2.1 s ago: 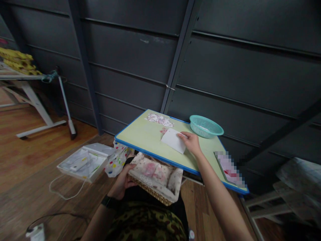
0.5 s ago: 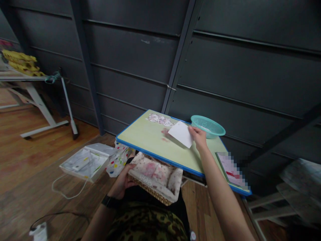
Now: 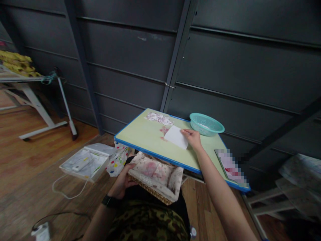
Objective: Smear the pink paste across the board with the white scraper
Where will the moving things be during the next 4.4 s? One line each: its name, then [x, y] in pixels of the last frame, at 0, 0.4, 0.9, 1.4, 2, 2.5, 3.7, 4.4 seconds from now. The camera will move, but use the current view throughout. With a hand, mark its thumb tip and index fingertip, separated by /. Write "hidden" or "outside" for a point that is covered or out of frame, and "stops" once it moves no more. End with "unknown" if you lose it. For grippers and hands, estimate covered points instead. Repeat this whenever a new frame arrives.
white scraper card: [177, 137] [175, 139] [174, 139] [172, 138] [171, 142] [176, 142] [171, 134] [162, 143]
right hand: [181, 130]/[180, 132] [179, 132]/[178, 134] [177, 132]/[177, 134] [175, 131]/[174, 134] [174, 134]/[174, 137] [178, 134]/[178, 137] [175, 127]/[175, 129] [166, 135]/[165, 137]

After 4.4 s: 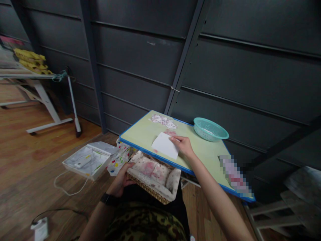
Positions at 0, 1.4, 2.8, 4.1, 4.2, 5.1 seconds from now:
white scraper card: [166, 145] [190, 139] [186, 138] [184, 141] [185, 142] [179, 145]
right hand: [169, 138]/[168, 139] [197, 132]/[196, 135] [191, 131]/[190, 133] [188, 133]/[188, 136] [187, 134]/[187, 137] unknown

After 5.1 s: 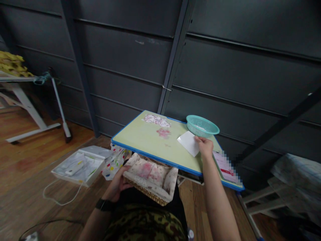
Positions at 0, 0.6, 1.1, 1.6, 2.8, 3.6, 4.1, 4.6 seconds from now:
white scraper card: [173, 144] [169, 146] [160, 151] [181, 132] hidden [175, 141] [177, 144] [169, 151]

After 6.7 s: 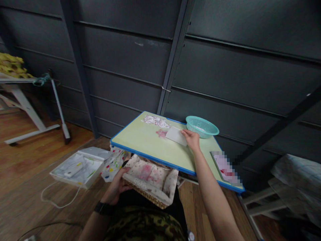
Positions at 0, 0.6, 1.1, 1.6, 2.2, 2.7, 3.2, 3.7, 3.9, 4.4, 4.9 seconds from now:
white scraper card: [177, 135] [177, 137] [176, 136] [176, 135] [176, 135] [176, 135] [175, 135] [178, 137] [178, 137] [177, 139] [179, 142]

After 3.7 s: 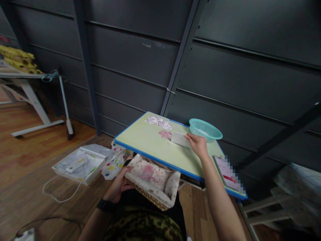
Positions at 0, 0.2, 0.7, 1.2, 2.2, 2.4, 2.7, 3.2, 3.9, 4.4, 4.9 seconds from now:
white scraper card: [181, 139] [181, 139] [180, 140] [182, 144] [173, 149] [174, 150] [169, 154] [165, 155] [179, 143] [174, 143] [167, 148]
right hand: [186, 135]/[184, 137] [186, 134]/[184, 136] [186, 135]/[184, 138] [186, 136]/[185, 140] [180, 146]/[177, 148] [180, 149]/[177, 150] [177, 154]/[173, 154] [174, 155]/[170, 154] [186, 141]/[183, 142] [180, 143]/[178, 143] [174, 149]/[170, 149]

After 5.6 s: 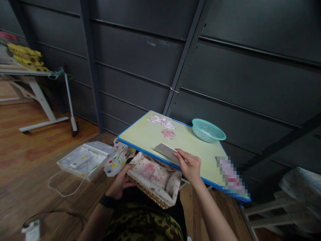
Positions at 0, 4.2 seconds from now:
white scraper card: [167, 153] [171, 137]
right hand: [177, 152]/[173, 152] [176, 139]/[174, 139]

